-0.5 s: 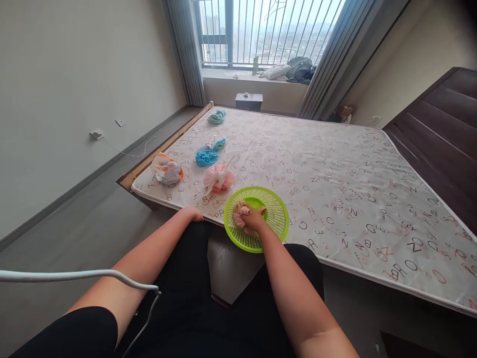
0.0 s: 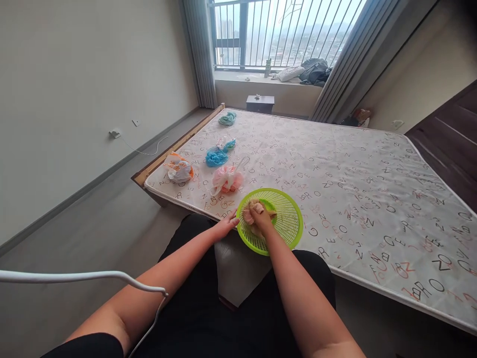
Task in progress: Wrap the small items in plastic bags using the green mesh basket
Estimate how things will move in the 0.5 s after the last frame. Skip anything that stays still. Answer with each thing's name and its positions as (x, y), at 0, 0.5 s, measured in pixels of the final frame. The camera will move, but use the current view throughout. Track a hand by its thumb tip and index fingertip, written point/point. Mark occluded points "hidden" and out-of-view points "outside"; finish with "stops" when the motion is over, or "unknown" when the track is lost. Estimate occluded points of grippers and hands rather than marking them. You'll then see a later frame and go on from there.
left hand: (243, 223)/(241, 214) (248, 221)/(247, 205)

